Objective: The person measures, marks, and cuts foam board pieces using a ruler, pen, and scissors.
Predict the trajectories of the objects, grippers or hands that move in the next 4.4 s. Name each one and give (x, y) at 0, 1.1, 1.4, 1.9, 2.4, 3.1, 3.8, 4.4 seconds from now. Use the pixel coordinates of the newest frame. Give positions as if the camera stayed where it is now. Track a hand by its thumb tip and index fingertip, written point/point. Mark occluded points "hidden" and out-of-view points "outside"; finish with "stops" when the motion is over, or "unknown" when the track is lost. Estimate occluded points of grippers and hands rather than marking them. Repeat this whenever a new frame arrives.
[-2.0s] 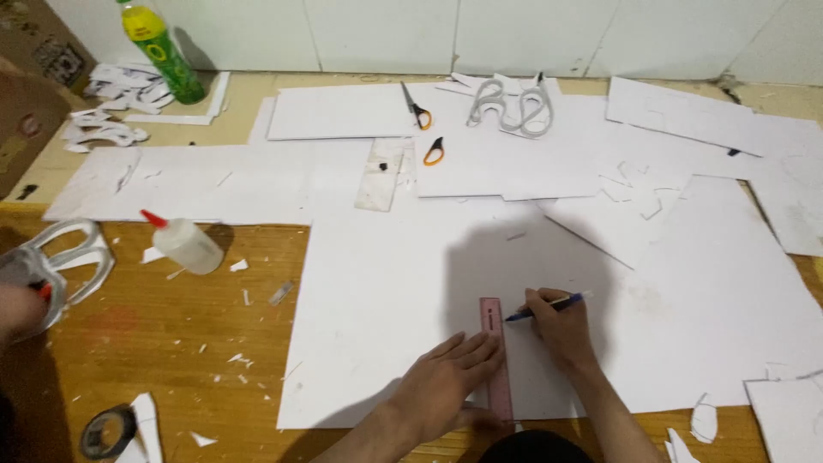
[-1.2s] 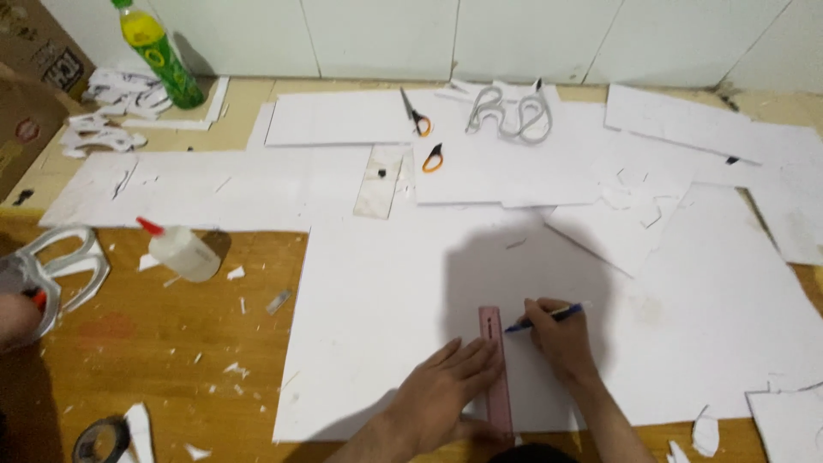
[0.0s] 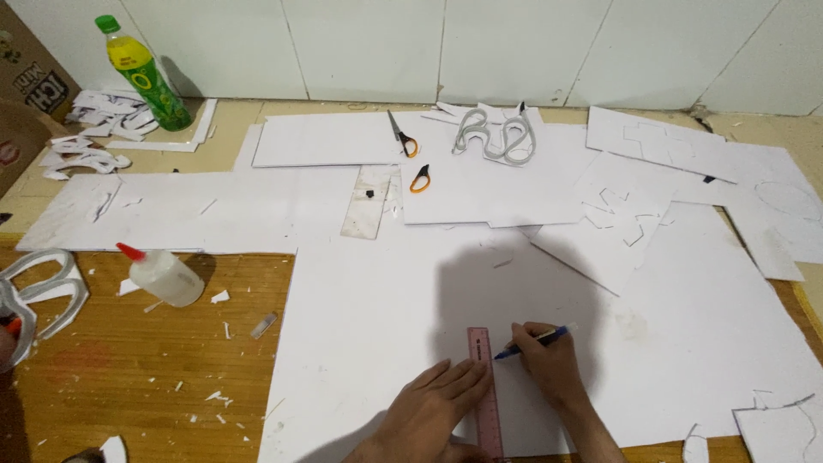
blue pen: (532, 343) (533, 348) (532, 347) (532, 348) (533, 351) (552, 375) (546, 376) (544, 375)
right hand: (515, 331)/(512, 354) (516, 337)/(512, 360) (517, 336)/(513, 358) (515, 334)/(511, 358) (512, 338)/(511, 362) (527, 359)/(519, 372) (517, 364)/(515, 380) (518, 364)/(515, 377)

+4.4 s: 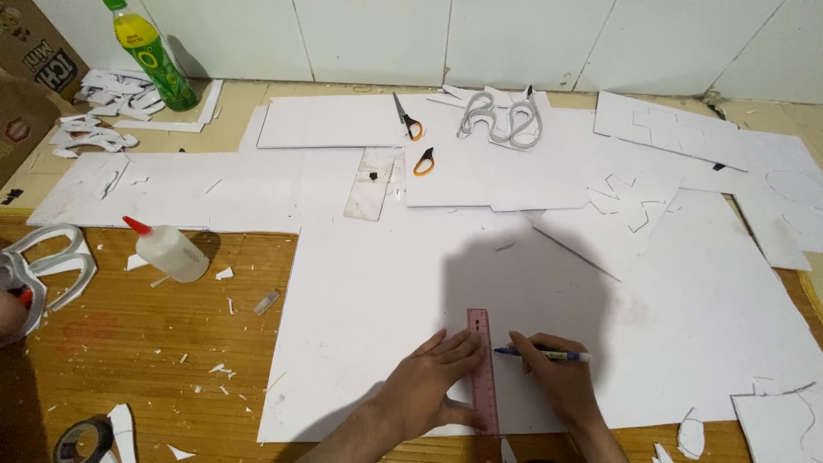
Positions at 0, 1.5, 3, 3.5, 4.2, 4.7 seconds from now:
blue pen: (541, 354) (541, 356) (539, 365) (552, 370) (551, 388) (552, 388)
right hand: (515, 342)/(513, 355) (517, 343)/(513, 362) (515, 352)/(512, 374) (530, 355)/(523, 376) (525, 372)/(523, 393) (524, 372)/(523, 393)

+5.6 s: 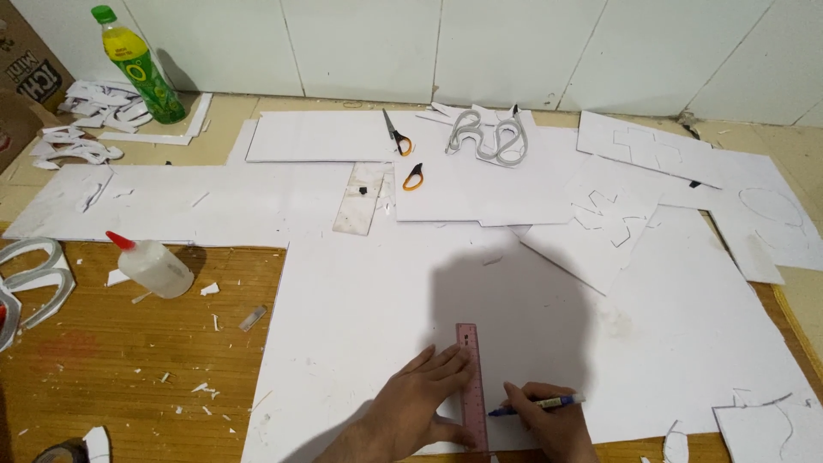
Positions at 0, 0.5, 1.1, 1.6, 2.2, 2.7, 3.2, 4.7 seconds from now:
right hand: (508, 389)/(506, 411) (510, 390)/(510, 412) (509, 394)/(511, 419) (510, 398)/(512, 423) (509, 400)/(511, 424) (507, 401)/(511, 425) (507, 404)/(512, 427) (522, 398)/(522, 420)

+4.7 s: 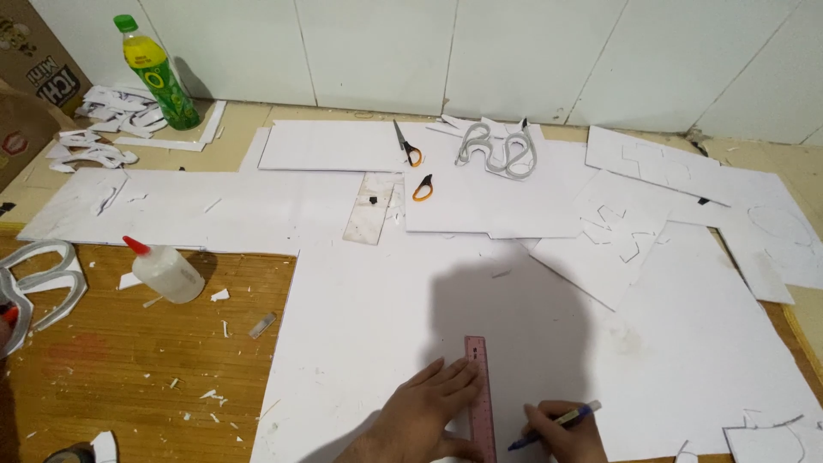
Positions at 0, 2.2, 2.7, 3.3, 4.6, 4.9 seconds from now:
pink ruler: (481, 403) (390, 358) stops
blue pen: (553, 427) hidden (520, 372) (509, 373) stops
left hand: (488, 461)/(483, 383) (400, 400)/(393, 366) (407, 396)/(392, 359) (389, 386)/(390, 356) (410, 394)/(392, 351) (411, 394)/(392, 352)

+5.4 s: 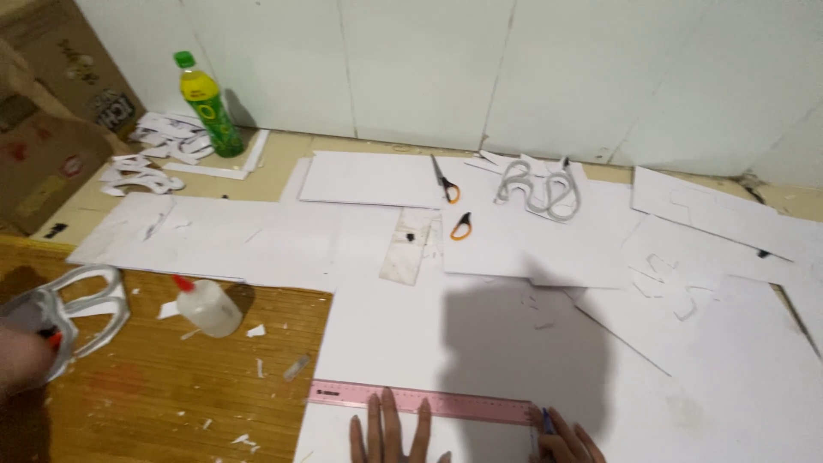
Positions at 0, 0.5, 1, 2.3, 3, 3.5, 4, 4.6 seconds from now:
pink ruler: (422, 403) (422, 408) (383, 405) (391, 406) (392, 405) stops
blue pen: (548, 428) (541, 416) hidden (333, 375) stops
left hand: (447, 451)/(427, 402) outside outside outside outside outside outside outside
right hand: (539, 447)/(543, 451) (363, 416)/(341, 403) (336, 423)/(306, 406) (307, 369)/(309, 382) (305, 368)/(308, 384) (309, 369)/(311, 381) (306, 369)/(309, 389) (308, 369)/(311, 389)

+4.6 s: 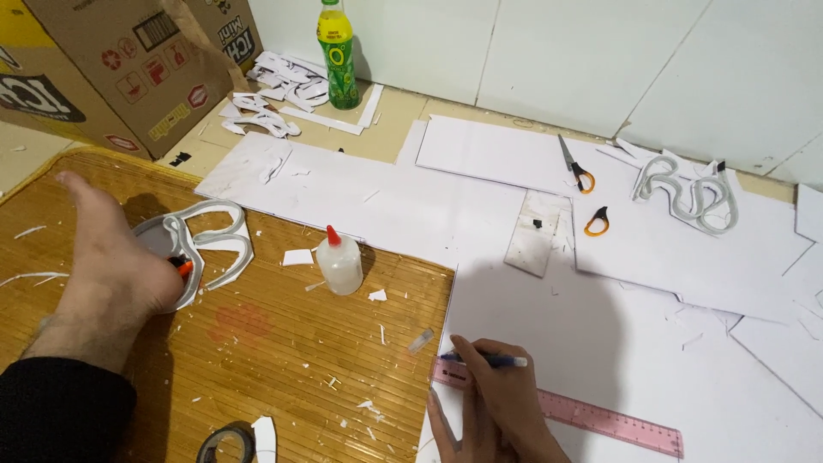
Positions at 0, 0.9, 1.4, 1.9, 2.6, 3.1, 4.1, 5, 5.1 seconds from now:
right hand: (458, 347)/(456, 367) (462, 346)/(458, 358) (462, 346)/(458, 357) (465, 345)/(460, 355) (469, 344)/(462, 357) (470, 345)/(464, 354) (472, 348)/(466, 361) stops

